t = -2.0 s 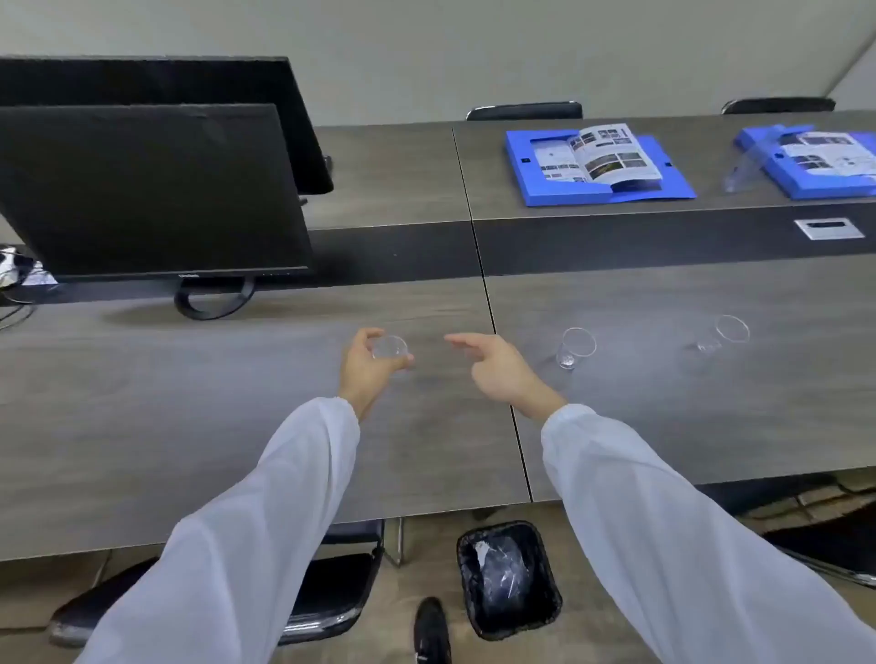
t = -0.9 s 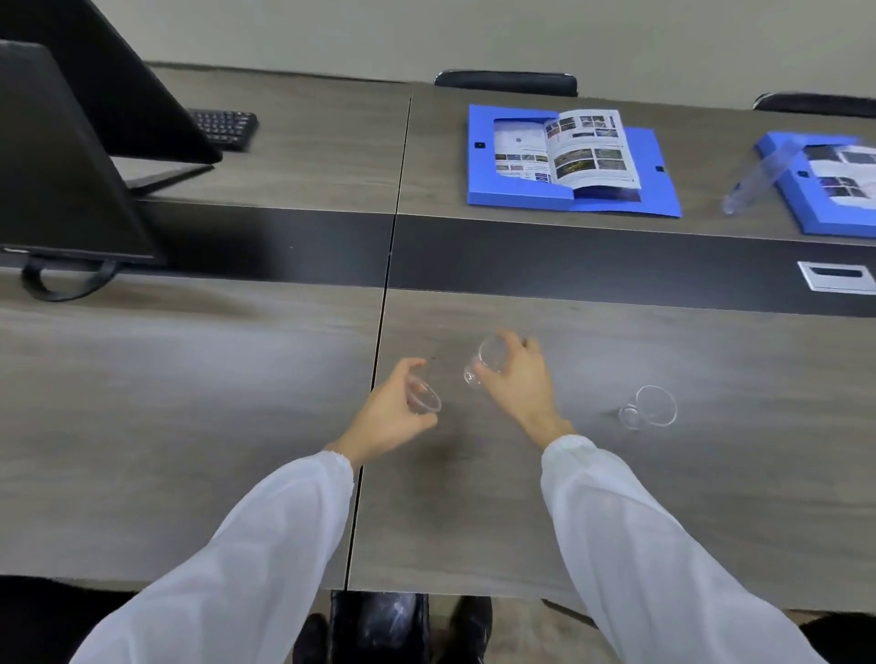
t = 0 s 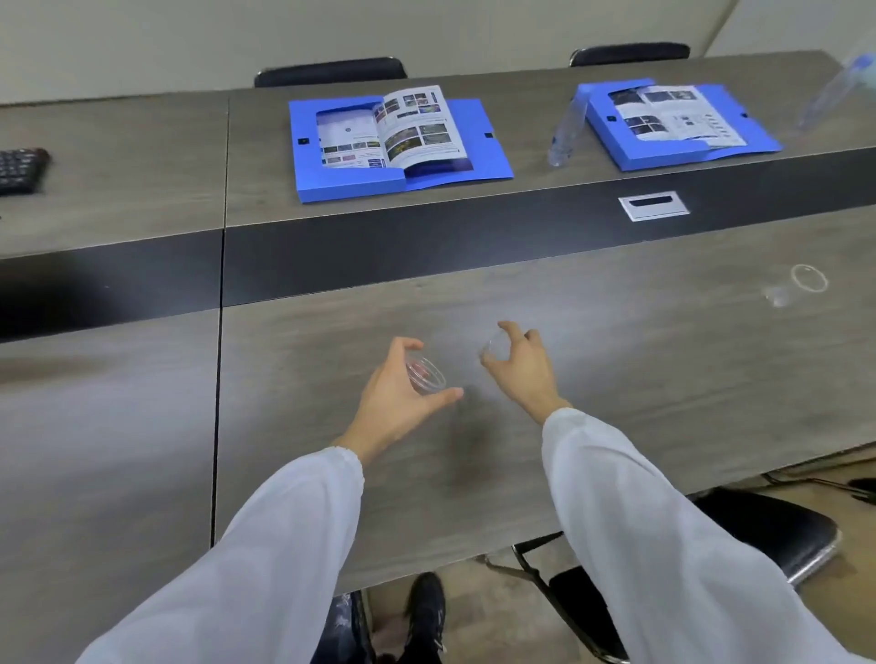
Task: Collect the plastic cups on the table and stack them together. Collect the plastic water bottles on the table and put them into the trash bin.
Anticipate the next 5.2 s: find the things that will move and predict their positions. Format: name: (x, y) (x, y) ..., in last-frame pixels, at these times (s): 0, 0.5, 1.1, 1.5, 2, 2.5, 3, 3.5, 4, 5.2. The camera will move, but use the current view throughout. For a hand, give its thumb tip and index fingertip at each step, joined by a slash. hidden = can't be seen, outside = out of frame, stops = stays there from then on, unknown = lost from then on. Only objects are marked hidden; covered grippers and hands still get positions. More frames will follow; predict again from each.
stack of clear plastic cups: (423, 374) (640, 436) outside outside (872, 295) outside outside outside outside outside
clear plastic cup: (498, 348) (639, 419) hidden hidden hidden hidden hidden hidden hidden hidden
clear plastic cup: (797, 285) (797, 285) (797, 285) (797, 285) (794, 285) outside hidden hidden hidden hidden
clear water bottle with blue cap: (835, 93) (835, 93) (835, 93) (835, 93) (835, 93) (835, 93) (835, 93) (835, 93) (835, 93) (857, 116)
left hand: (462, 390)/(424, 346) (701, 476)/(644, 415) outside outside outside/(861, 288) outside outside outside outside outside
right hand: (486, 353)/(501, 327) (637, 424)/(647, 369) outside outside (823, 302)/(810, 262) outside outside outside outside outside

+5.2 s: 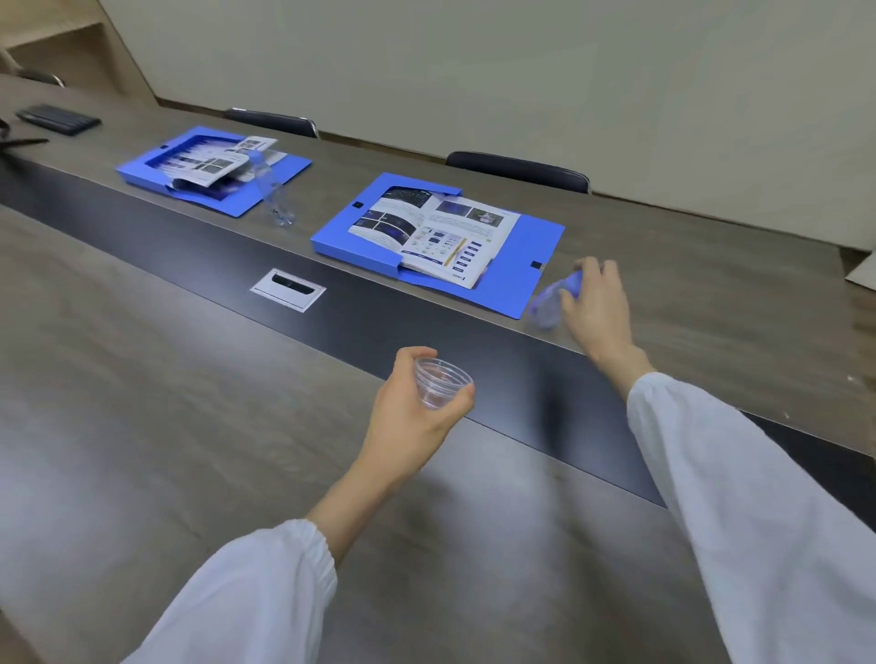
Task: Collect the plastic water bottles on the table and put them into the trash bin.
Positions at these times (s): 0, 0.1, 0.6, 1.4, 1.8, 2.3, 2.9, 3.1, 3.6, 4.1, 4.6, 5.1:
stack of clear plastic cups: (439, 383) (404, 393) outside outside outside outside (71, 233) (65, 240) outside outside outside outside
clear water bottle with blue cap: (553, 301) (508, 308) outside outside outside outside (124, 211) (118, 217) outside outside outside outside
clear water bottle with blue cap: (271, 190) (271, 190) (271, 190) (271, 190) (271, 190) (271, 190) (264, 191) (237, 194) outside outside outside outside
left hand: (467, 392)/(436, 359) (432, 409)/(404, 369) outside outside outside outside (98, 190)/(117, 206) (94, 197)/(110, 210) outside outside outside outside
right hand: (569, 293)/(578, 273) (524, 283)/(539, 267) outside outside outside (46, 158)/(104, 171) (237, 166)/(248, 151) (218, 166)/(228, 154) outside outside outside outside

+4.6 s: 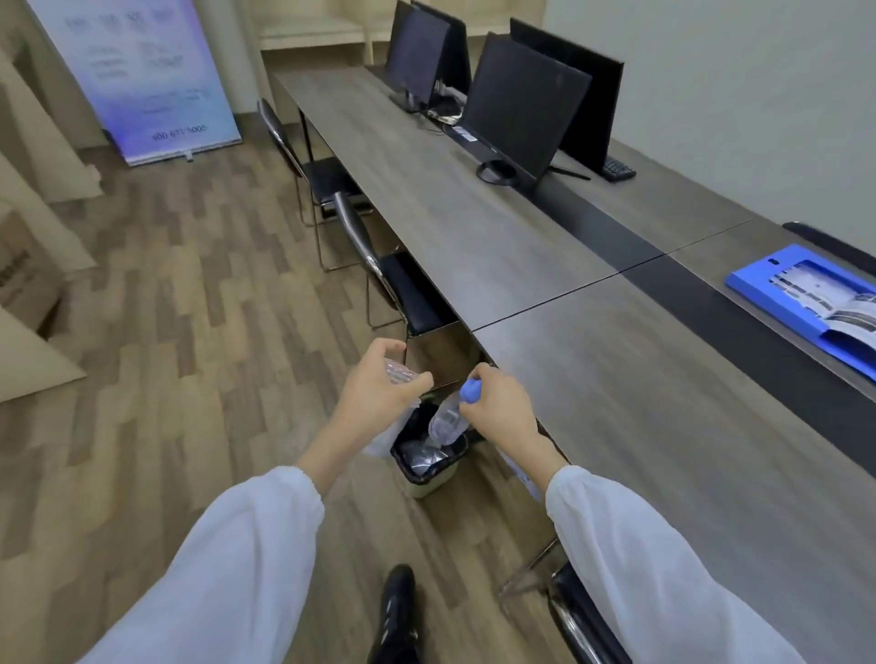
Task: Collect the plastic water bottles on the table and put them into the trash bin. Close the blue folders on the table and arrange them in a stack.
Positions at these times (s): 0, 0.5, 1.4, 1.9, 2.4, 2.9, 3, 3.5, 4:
stack of clear plastic cups: (394, 400) (397, 351) (405, 393) (430, 428) hidden hidden hidden hidden hidden
clear water bottle with blue cap: (452, 415) (425, 406) (428, 401) hidden hidden hidden hidden hidden hidden
clear water bottle with blue cap: (515, 463) (448, 453) (418, 418) hidden hidden hidden hidden hidden hidden
left hand: (429, 374)/(407, 349) (418, 336)/(406, 327) (415, 398)/(409, 382) (418, 399)/(409, 400) (455, 343)/(456, 342) (629, 247)/(632, 264) (783, 259)/(774, 286) unknown
right hand: (467, 404)/(471, 393) (443, 406)/(452, 411) (428, 403)/(425, 409) (415, 429)/(428, 442) (466, 353)/(462, 351) (672, 291)/(655, 300) outside unknown

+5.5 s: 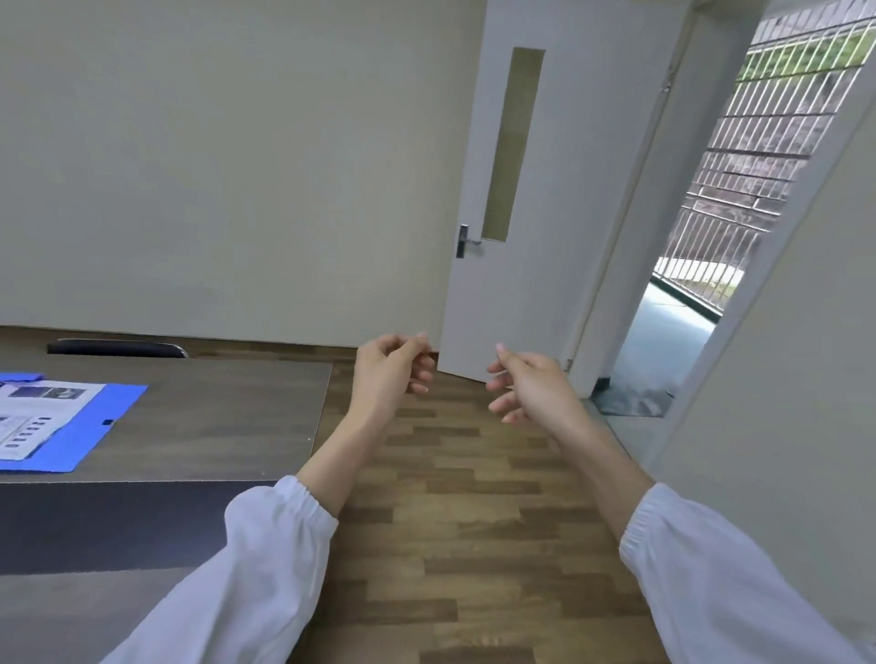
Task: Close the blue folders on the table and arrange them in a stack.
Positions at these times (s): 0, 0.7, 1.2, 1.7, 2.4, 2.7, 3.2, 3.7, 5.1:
blue box folder: (48, 422) (48, 422) (48, 422) (48, 422) (48, 422) (48, 422) (48, 422) outside outside
left hand: (423, 338)/(428, 355) (355, 214)/(361, 223) (283, 221)/(291, 225) (192, 228)/(197, 231) (83, 322)/(81, 324) (60, 365)/(63, 363) (74, 410)/(119, 412) outside outside
right hand: (500, 345)/(489, 373) (401, 206)/(397, 224) (318, 208)/(317, 220) (209, 202)/(212, 213) (62, 282)/(73, 293) (33, 336)/(31, 352) (17, 404)/outside outside outside

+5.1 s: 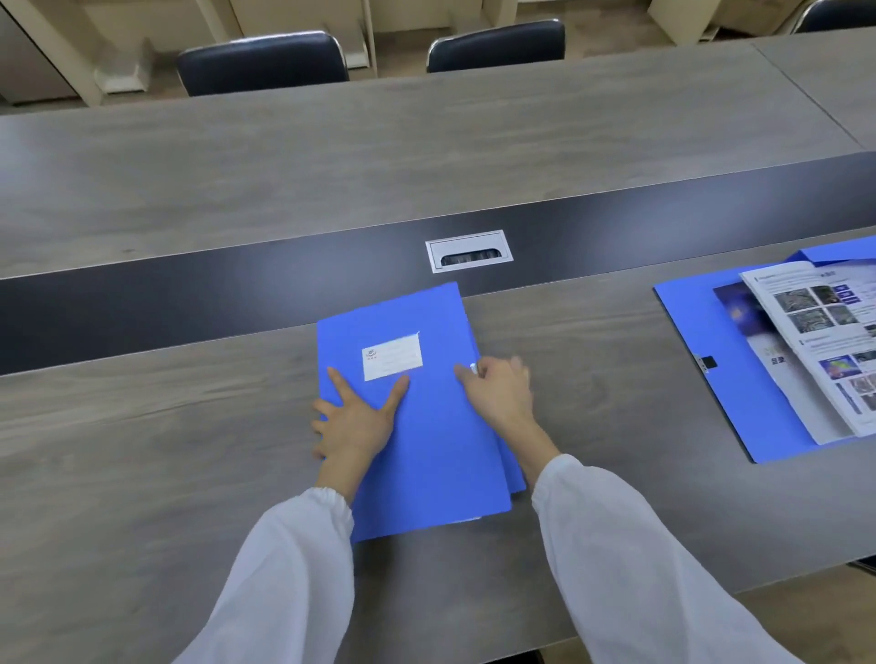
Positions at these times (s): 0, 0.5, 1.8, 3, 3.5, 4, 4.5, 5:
blue box folder: (415, 411) (409, 400) (411, 430) (633, 414) (622, 415) stops
blue box folder: (784, 349) (784, 349) (784, 349) (784, 349) (784, 349) (737, 350) (701, 342) (694, 336)
left hand: (397, 373)/(328, 371) (398, 345)/(346, 340) (385, 384)/(341, 358) (635, 379)/(566, 361) (776, 349)/(731, 333) (762, 338)/(733, 362) (860, 248)/outside outside/(863, 271)
right hand: (464, 366)/(483, 390) (461, 373)/(455, 385) (468, 413)/(483, 401) (698, 396)/(687, 392) (795, 339)/(793, 322) (870, 321)/(858, 314) outside outside

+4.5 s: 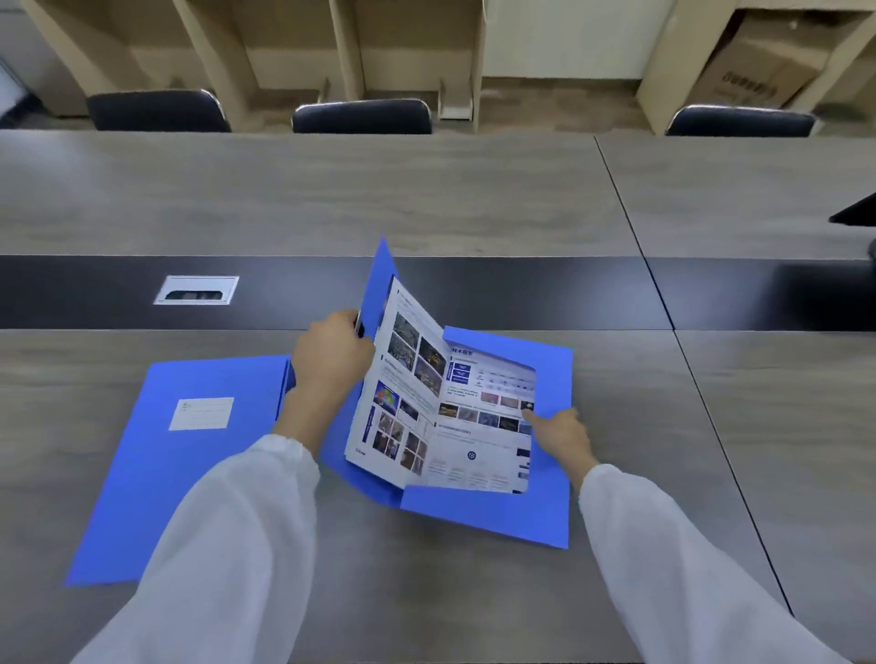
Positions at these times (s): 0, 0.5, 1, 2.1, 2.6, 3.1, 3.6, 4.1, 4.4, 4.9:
blue box folder: (185, 463) (185, 463) (185, 463) (185, 463) (185, 463) (223, 577) (347, 486) (700, 521) (870, 553) hidden
blue box folder: (453, 418) (463, 410) (443, 417) (429, 399) (234, 441) (247, 452) (402, 351) (664, 384) (738, 426) (754, 434)
left hand: (349, 341)/(347, 345) (480, 418)/(467, 369) (441, 370)/(390, 360) (402, 360)/(357, 362) (148, 396)/(83, 436) (133, 430)/(102, 437) (306, 314)/(279, 335) (714, 352)/(635, 357) outside/(772, 403) outside/(795, 421)
right hand: (525, 412)/(570, 421) (542, 383)/(526, 409) (510, 422)/(521, 434) (498, 405)/(489, 400) (267, 422)/(258, 423) (253, 444)/(282, 424) (414, 370)/(423, 368) (835, 417)/(821, 431) outside outside

